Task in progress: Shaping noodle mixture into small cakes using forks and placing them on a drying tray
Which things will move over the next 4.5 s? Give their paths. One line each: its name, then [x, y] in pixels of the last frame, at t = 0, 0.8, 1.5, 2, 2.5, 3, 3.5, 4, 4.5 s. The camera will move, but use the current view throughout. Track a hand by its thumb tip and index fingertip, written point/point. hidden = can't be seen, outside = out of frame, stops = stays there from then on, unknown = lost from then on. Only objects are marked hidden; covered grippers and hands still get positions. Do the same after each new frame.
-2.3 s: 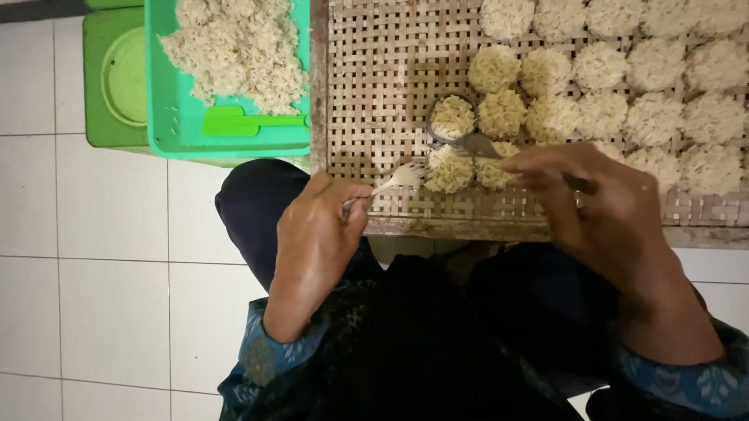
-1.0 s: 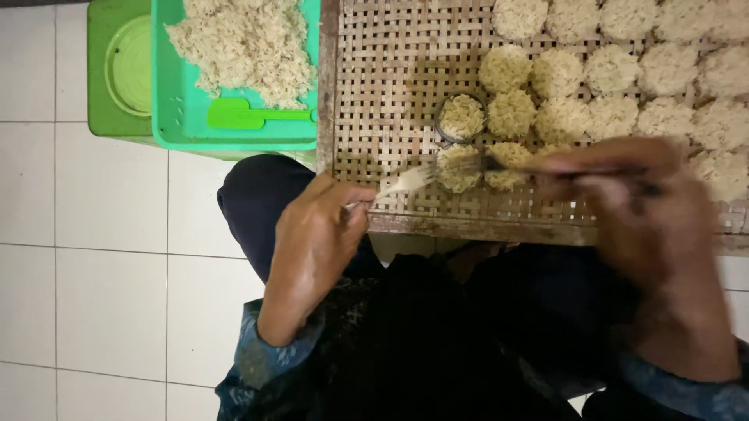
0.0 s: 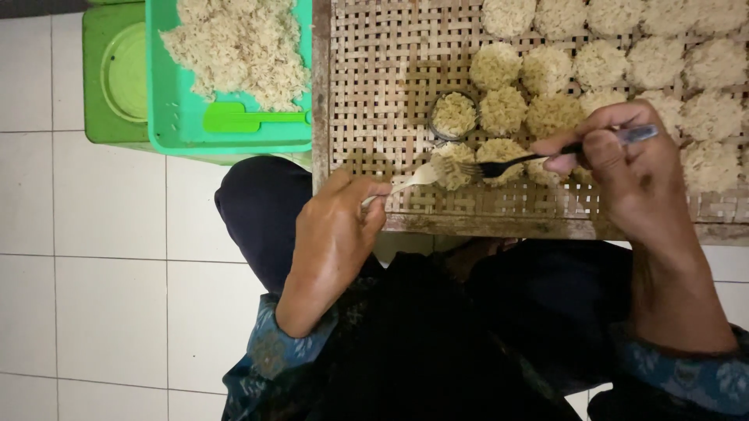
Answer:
light silver fork: [406, 184] [388, 189] [393, 176] [395, 179] [375, 171] [393, 180] [403, 185] [398, 185] [393, 181]
dark metal fork: [548, 153] [547, 143] [540, 146] [554, 136] [522, 150] [546, 130] [550, 148] [551, 145] [583, 136]
left hand: [378, 207]/[385, 192] [365, 210]/[372, 198] [372, 197]/[375, 181] [370, 202]/[378, 183] [346, 198]/[352, 183] [368, 203]/[376, 186] [375, 207]/[384, 191] [371, 208]/[378, 193] [366, 205]/[373, 184]
right hand: [588, 131]/[593, 131] [590, 119]/[592, 119] [575, 125]/[575, 130] [603, 112]/[604, 113] [557, 120]/[554, 128] [595, 103]/[597, 104] [591, 122]/[593, 127] [585, 122]/[586, 127] [631, 114]/[624, 116]

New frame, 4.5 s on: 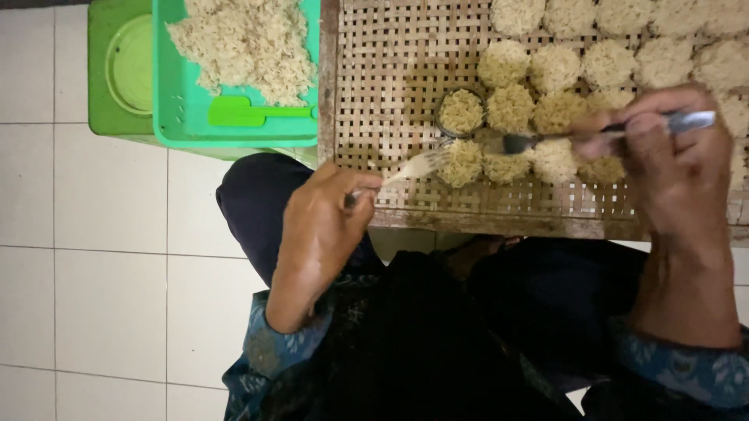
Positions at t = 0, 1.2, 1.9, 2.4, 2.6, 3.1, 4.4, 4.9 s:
light silver fork: [396, 178] [411, 179] [407, 142] [438, 94] [480, 73] outside outside outside
dark metal fork: [585, 134] [572, 138] [564, 108] [556, 96] [454, 121] [223, 10] [145, 1] outside
small clump of noodle mixture: hidden hidden hidden hidden hidden hidden outside [526, 96]
left hand: [368, 202]/[375, 181] [382, 203]/[391, 187] [376, 165]/[386, 152] [399, 126]/[415, 112] [434, 93]/[466, 108] [213, 14]/[245, 11] [144, 9]/[160, 2] outside
right hand: [632, 113]/[626, 115] [616, 112]/[612, 119] [622, 76]/[622, 75] [576, 163]/[581, 147] [473, 187]/[457, 166] outside outside [522, 94]/[497, 78]

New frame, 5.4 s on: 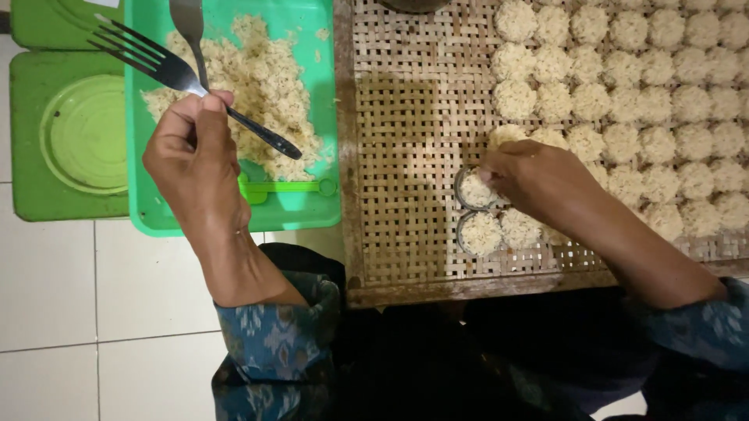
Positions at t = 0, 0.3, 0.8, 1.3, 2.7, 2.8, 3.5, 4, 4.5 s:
light silver fork: [197, 51] [172, 52] [135, 70] [148, 63] [248, 89] [254, 90] [241, 149] [283, 137] [354, 149]
dark metal fork: [202, 94] [183, 104] [124, 97] [136, 83] [240, 120] [244, 120] [231, 184] [272, 171] [336, 170]
small clump of noodle mixture: hidden hidden hidden [249, 83] [474, 254] [470, 256] hidden hidden hidden
left hand: [212, 100]/[226, 100] [185, 111]/[194, 111] [143, 117]/[143, 116] [151, 110]/[156, 111] [243, 130]/[245, 133] [248, 130]/[250, 134] [240, 196]/[249, 198] [279, 185]/[284, 187] [341, 179]/[341, 182]
right hand: [490, 177]/[497, 179] [466, 154]/[450, 149] [258, 74]/[226, 48] [258, 82]/[263, 74] [493, 259]/[490, 257] [505, 261]/[493, 258] [646, 384]/[654, 396] [496, 378]/[486, 387] [501, 362]/[496, 375]

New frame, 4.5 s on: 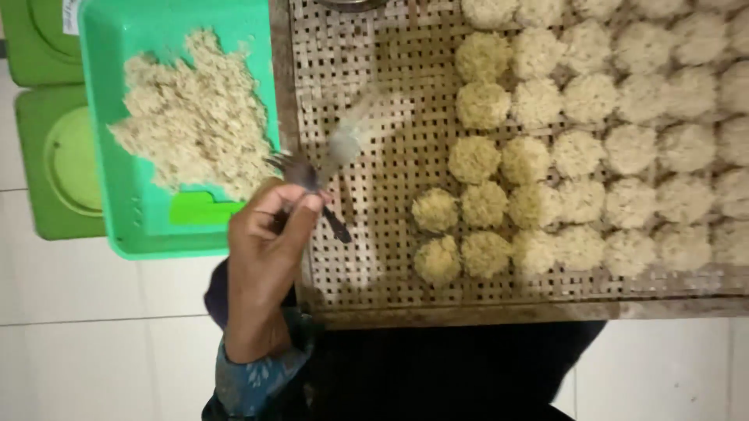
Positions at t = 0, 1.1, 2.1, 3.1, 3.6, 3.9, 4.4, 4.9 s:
light silver fork: [334, 161] [381, 213] [339, 258] [356, 253] [358, 257] [366, 257] [367, 255] [375, 252]
dark metal fork: [311, 191] [368, 242] [482, 327] [506, 268] [479, 258] [479, 270] [486, 266] [498, 276]
left hand: [316, 203]/[319, 204] [365, 251]/[370, 243] [329, 311]/[339, 285] [330, 271]/[333, 256] [330, 276]/[334, 260] [338, 272]/[345, 268] [341, 270]/[345, 265] [351, 266]/[352, 261]
right hand: [535, 327]/[528, 337] [482, 353]/[472, 351] [592, 359]/[582, 339] [561, 298]/[565, 291] [516, 285]/[508, 271] [511, 289]/[502, 282] [517, 282]/[508, 277] [531, 290]/[521, 282]

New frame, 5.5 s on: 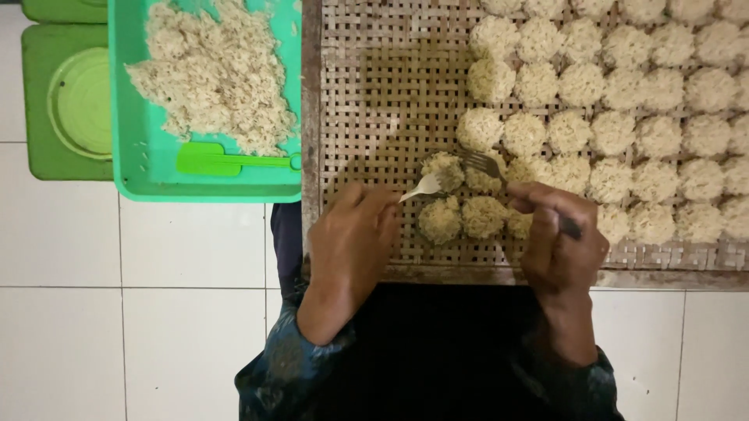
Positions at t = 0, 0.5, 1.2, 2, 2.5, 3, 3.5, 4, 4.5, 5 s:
light silver fork: [413, 193] [410, 175] [423, 178] [425, 180] [427, 183] [428, 191] [425, 192] [405, 183] [401, 176] [405, 173]
dark metal fork: [515, 191] [520, 201] [524, 201] [537, 203] [521, 205] [515, 203] [517, 199] [508, 192] [510, 186] [514, 184]
left hand: [390, 206]/[396, 199] [381, 191]/[388, 183] [401, 183]/[406, 178] [400, 188]/[406, 187] [399, 201]/[406, 187] [401, 202]/[408, 196] [398, 204]/[408, 199] [380, 198]/[381, 192] [375, 198]/[382, 182] [379, 190]/[385, 180]
right hand: [545, 198]/[532, 196] [558, 209]/[530, 213] [556, 219]/[536, 207] [570, 217]/[560, 210] [554, 212]/[532, 206] [538, 211]/[528, 209] [546, 202]/[531, 206] [538, 205]/[529, 199] [542, 197]/[534, 191] [547, 191]/[534, 190]

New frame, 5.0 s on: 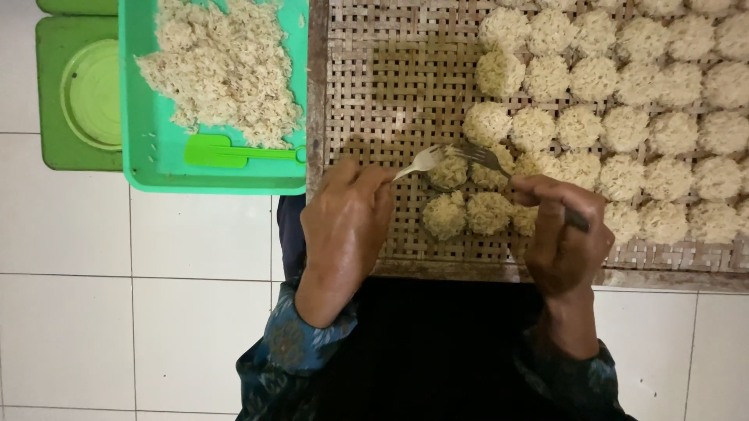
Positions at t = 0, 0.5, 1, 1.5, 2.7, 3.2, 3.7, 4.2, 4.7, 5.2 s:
light silver fork: [408, 170] [401, 176] [404, 185] [392, 175] [397, 179] [416, 184] [391, 185] [398, 190] [398, 183] [398, 180]
dark metal fork: [518, 182] [523, 190] [516, 195] [509, 179] [529, 189] [513, 197] [514, 196] [505, 198] [497, 199] [489, 184]
left hand: [381, 187]/[388, 177] [371, 195]/[377, 184] [378, 202]/[383, 193] [367, 187]/[375, 181] [371, 202]/[375, 185] [385, 198]/[394, 191] [363, 204]/[370, 191] [372, 207]/[376, 196] [373, 200]/[375, 191] [371, 201]/[379, 195]
right hand: [552, 190]/[539, 189] [559, 211]/[546, 203] [533, 213]/[539, 203] [534, 179]/[522, 185] [573, 195]/[543, 201] [546, 206]/[533, 201] [550, 200]/[538, 195] [526, 207]/[525, 202] [520, 211]/[520, 204] [505, 189]/[499, 197]

